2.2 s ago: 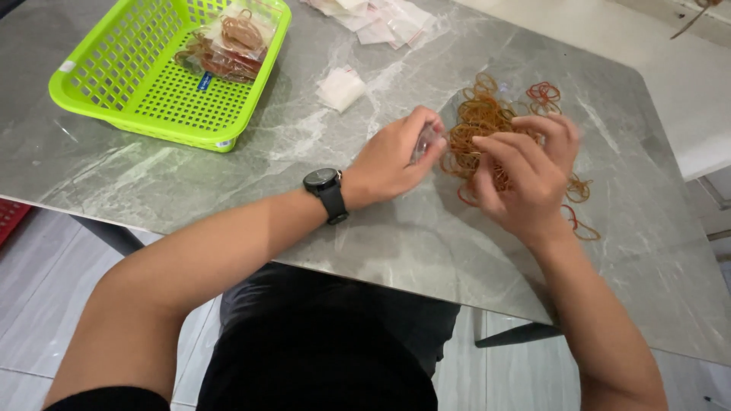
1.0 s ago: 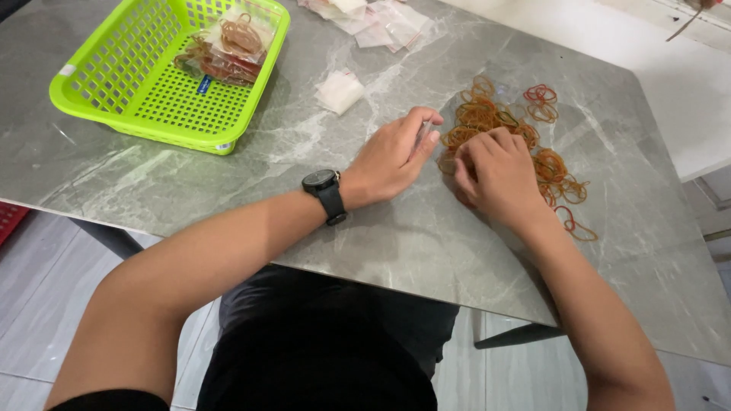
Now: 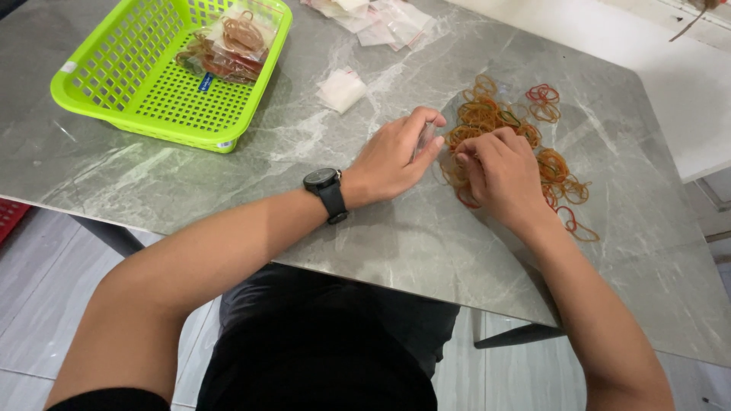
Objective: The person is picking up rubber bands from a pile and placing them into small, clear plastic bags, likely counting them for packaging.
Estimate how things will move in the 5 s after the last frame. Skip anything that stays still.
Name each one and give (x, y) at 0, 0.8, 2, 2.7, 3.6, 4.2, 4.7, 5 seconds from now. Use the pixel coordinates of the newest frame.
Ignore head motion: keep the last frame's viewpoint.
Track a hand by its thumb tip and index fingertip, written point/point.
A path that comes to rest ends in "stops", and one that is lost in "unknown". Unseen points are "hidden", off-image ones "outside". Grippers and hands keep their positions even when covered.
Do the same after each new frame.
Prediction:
small clear plastic bag: (425, 139) (424, 158) (426, 178) (429, 196) (438, 161) (445, 169) (448, 167) (473, 145)
left hand: (438, 142)/(442, 127) (444, 161)/(431, 159) (431, 188)/(437, 165) (438, 194)/(450, 168) (433, 172)/(451, 145) (450, 151)/(443, 154) (446, 189)/(442, 182) (433, 165)/(437, 152)
right hand: (461, 154)/(464, 153) (469, 159)/(471, 156) (432, 191)/(426, 185) (415, 216)/(432, 200) (442, 172)/(443, 169) (466, 154)/(471, 155) (474, 155)/(478, 156) (515, 131)/(510, 138)

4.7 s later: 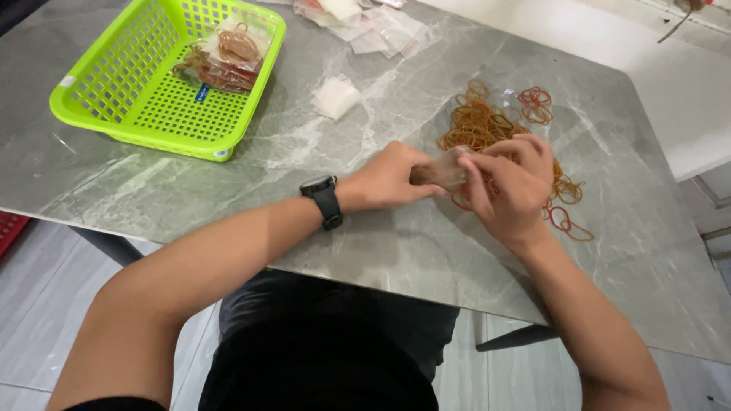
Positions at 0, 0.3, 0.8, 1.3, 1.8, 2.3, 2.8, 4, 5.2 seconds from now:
small clear plastic bag: (441, 170) (464, 148) (431, 168) (422, 176) (416, 165) (410, 154) (403, 143) stops
left hand: (440, 192)/(435, 185) (426, 169)/(430, 156) (449, 196)/(462, 134) (424, 191)/(437, 162) (432, 185)/(441, 151) (427, 174)/(432, 155) (435, 155)/(410, 127) (441, 157)/(419, 135) (429, 149)/(420, 138)
right hand: (465, 158)/(468, 159) (504, 134)/(499, 141) (449, 166)/(445, 167) (425, 193)/(421, 178) (415, 208)/(414, 175) (415, 206)/(409, 180) (474, 154)/(469, 147) (455, 161)/(458, 162) (465, 155)/(464, 159)

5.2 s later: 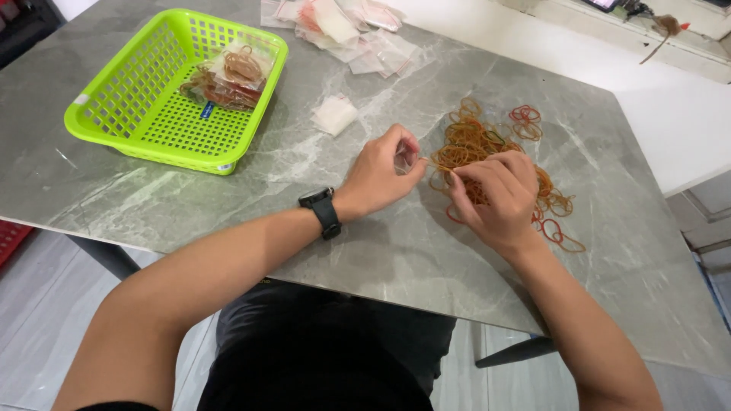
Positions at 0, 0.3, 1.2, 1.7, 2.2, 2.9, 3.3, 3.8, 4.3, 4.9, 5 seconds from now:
small clear plastic bag: (403, 159) (403, 161) (402, 159) (404, 159) (404, 157) (412, 171) (414, 176) stops
yellow-orange rubber band: (439, 167) (438, 166) (434, 175) (437, 169) (445, 169) (456, 159) (451, 161) (447, 171) (445, 185) stops
left hand: (424, 163)/(415, 152) (422, 164)/(414, 153) (417, 166)/(413, 155) (418, 163)/(415, 152) (421, 161)/(413, 151) (440, 185)/(425, 164) (440, 190)/(428, 172) (431, 177)/(426, 166) stops
right hand: (457, 168)/(456, 172) (456, 169)/(458, 172) (447, 175)/(446, 178) (454, 173)/(458, 176) (465, 178)/(471, 177) (479, 157)/(480, 161) (473, 164)/(474, 167) (460, 179)/(466, 183) (456, 187)/(459, 194) stops

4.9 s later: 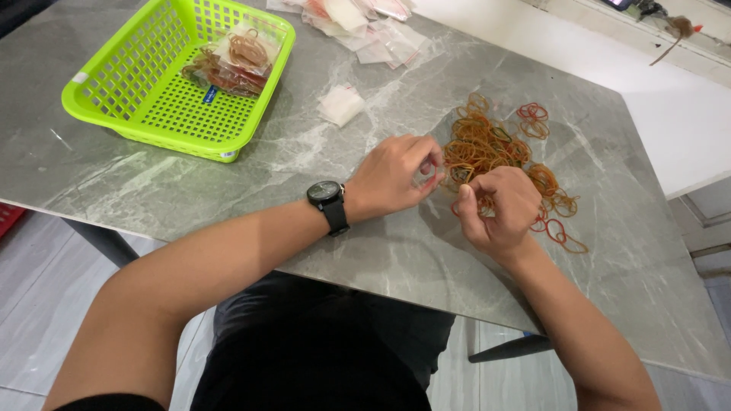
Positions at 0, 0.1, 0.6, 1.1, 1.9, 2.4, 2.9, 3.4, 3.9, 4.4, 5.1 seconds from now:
small clear plastic bag: (425, 172) (425, 173) (424, 173) (424, 177) (426, 188) (426, 201) (424, 179) (424, 194) (424, 209) hidden hidden
yellow-orange rubber band: (452, 184) (452, 184) (451, 185) (448, 180) (433, 184) (431, 183) (429, 182) hidden hidden hidden hidden
left hand: (437, 175)/(437, 165) (436, 175)/(436, 164) (436, 176)/(436, 164) (439, 179)/(439, 165) (439, 193)/(438, 175) (430, 204)/(446, 173) (437, 196)/(435, 170) (431, 206)/(443, 173) (422, 211)/(436, 187) (434, 209)/(455, 173) (451, 210)/(447, 205)
right hand: (462, 185)/(465, 192) (461, 185)/(465, 192) (460, 186)/(462, 195) (455, 186)/(457, 194) (433, 186)/(438, 188) (430, 195)/(428, 193) (436, 194)/(439, 176) (440, 192)/(437, 191) (427, 205)/(427, 202) (438, 198)/(438, 203) (436, 195)/(461, 178)

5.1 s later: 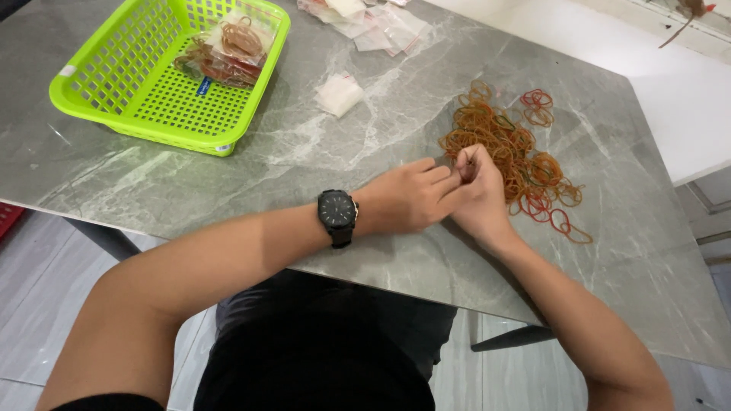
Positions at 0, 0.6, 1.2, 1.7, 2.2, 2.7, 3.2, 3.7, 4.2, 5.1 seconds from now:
small clear plastic bag: hidden (430, 172) (428, 171) (425, 173) (424, 180) (427, 196) (428, 167) (432, 180) (433, 163) (430, 159)
left hand: (452, 202)/(448, 197) (440, 186)/(457, 131) (435, 185)/(456, 133) (430, 189)/(456, 132) (437, 185)/(458, 133) (433, 202)/(467, 144) (427, 190)/(438, 142) (431, 194)/(436, 161) (423, 187)/(434, 152) (449, 167)/(439, 149)
right hand: (437, 187)/(462, 168) (440, 173)/(467, 152) (437, 173)/(433, 167) (433, 181)/(428, 161) (417, 194)/(421, 188) (412, 209)/(425, 210) (418, 188)/(423, 184) (415, 204)/(422, 199) (427, 184)/(429, 172) (481, 146)/(477, 143)

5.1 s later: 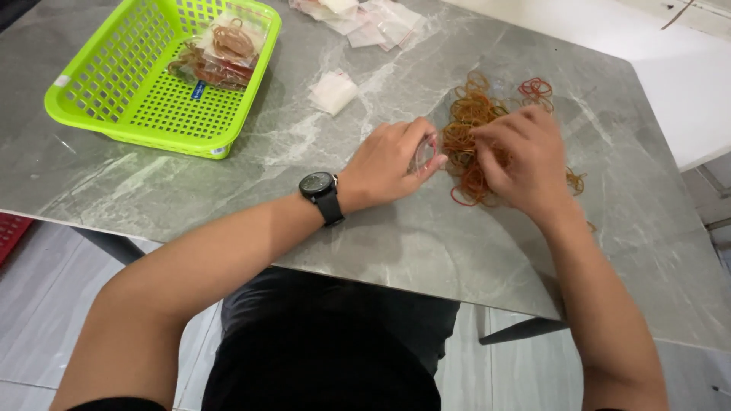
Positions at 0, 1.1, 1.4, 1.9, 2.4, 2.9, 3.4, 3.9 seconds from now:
thin brown rubber band: hidden (477, 135) (494, 142) (486, 157) (473, 155) (449, 160) (437, 161) (439, 155)
right hand: (475, 138)/(471, 136) (479, 133)/(478, 137) (491, 141)/(492, 149) (482, 165)/(487, 172) (475, 159)/(477, 171) (460, 158)/(468, 172) (444, 160)/(454, 164) (450, 150)/(446, 149)

